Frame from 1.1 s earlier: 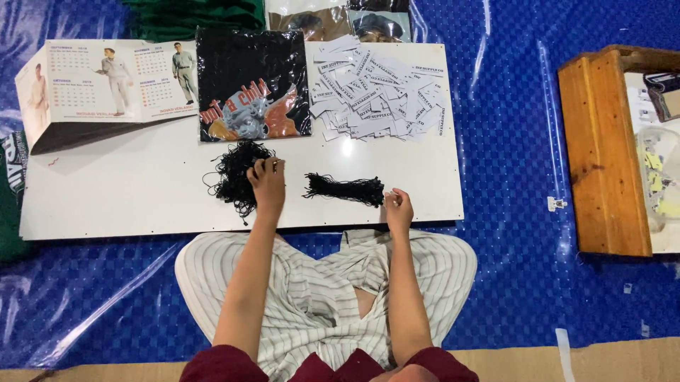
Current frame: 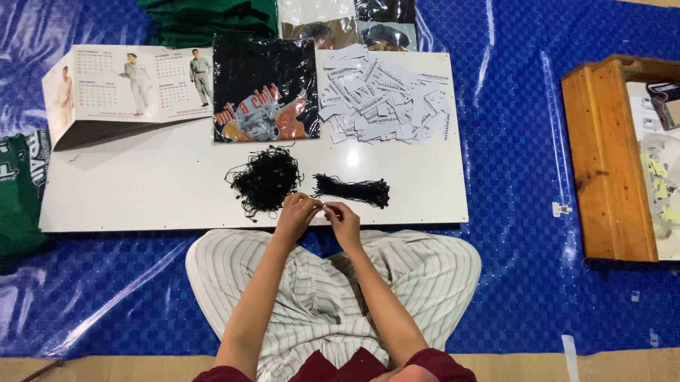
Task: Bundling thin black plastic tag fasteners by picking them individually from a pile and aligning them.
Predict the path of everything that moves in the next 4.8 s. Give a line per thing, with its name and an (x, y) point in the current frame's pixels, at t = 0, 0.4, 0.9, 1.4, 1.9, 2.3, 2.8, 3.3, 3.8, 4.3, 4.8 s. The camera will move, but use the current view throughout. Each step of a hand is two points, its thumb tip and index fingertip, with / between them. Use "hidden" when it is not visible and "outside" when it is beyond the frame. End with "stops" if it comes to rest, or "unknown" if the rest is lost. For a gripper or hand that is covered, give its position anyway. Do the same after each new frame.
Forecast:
thin black tag fastener: hidden hidden hidden hidden hidden (287, 197) (310, 213) (325, 214) (347, 193) (352, 190) hidden
left hand: (322, 209)/(320, 206) (238, 165)/(234, 156) (264, 177)/(260, 168) (263, 187)/(259, 174) (282, 209)/(281, 206) (297, 196)/(298, 194) (326, 227)/(328, 218) (322, 217)/(323, 213) (316, 191)/(314, 189) (324, 186)/(320, 186) (294, 162)/(292, 167)
right hand: (325, 208)/(324, 203) (353, 213)/(354, 204) (354, 212)/(353, 205) (354, 213)/(353, 206) (354, 212)/(354, 206) (354, 213)/(352, 204) (329, 220)/(329, 218) (342, 213)/(344, 206) (383, 194)/(388, 189) (386, 188)/(391, 185) (389, 192)/(393, 190)

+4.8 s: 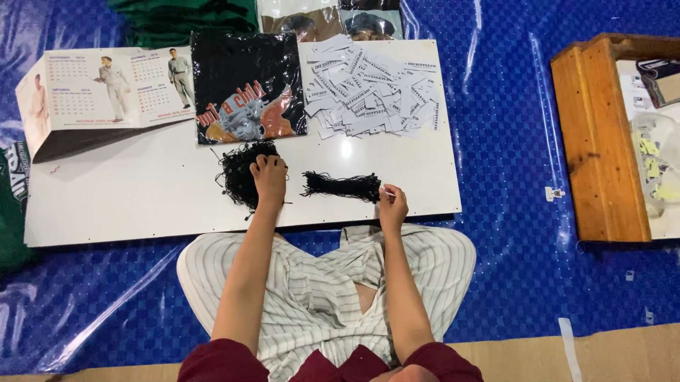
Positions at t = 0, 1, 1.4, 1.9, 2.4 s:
thin black tag fastener: hidden (304, 207) (309, 207) (306, 201) (342, 192)
left hand: (283, 163)/(281, 169) (323, 224)/(325, 222) (315, 213)/(318, 210) (273, 183)/(273, 182) (303, 192)/(307, 190)
right hand: (381, 189)/(385, 186) (325, 221)/(325, 213) (329, 218)/(330, 212) (332, 218)/(333, 217) (379, 193)/(382, 187)

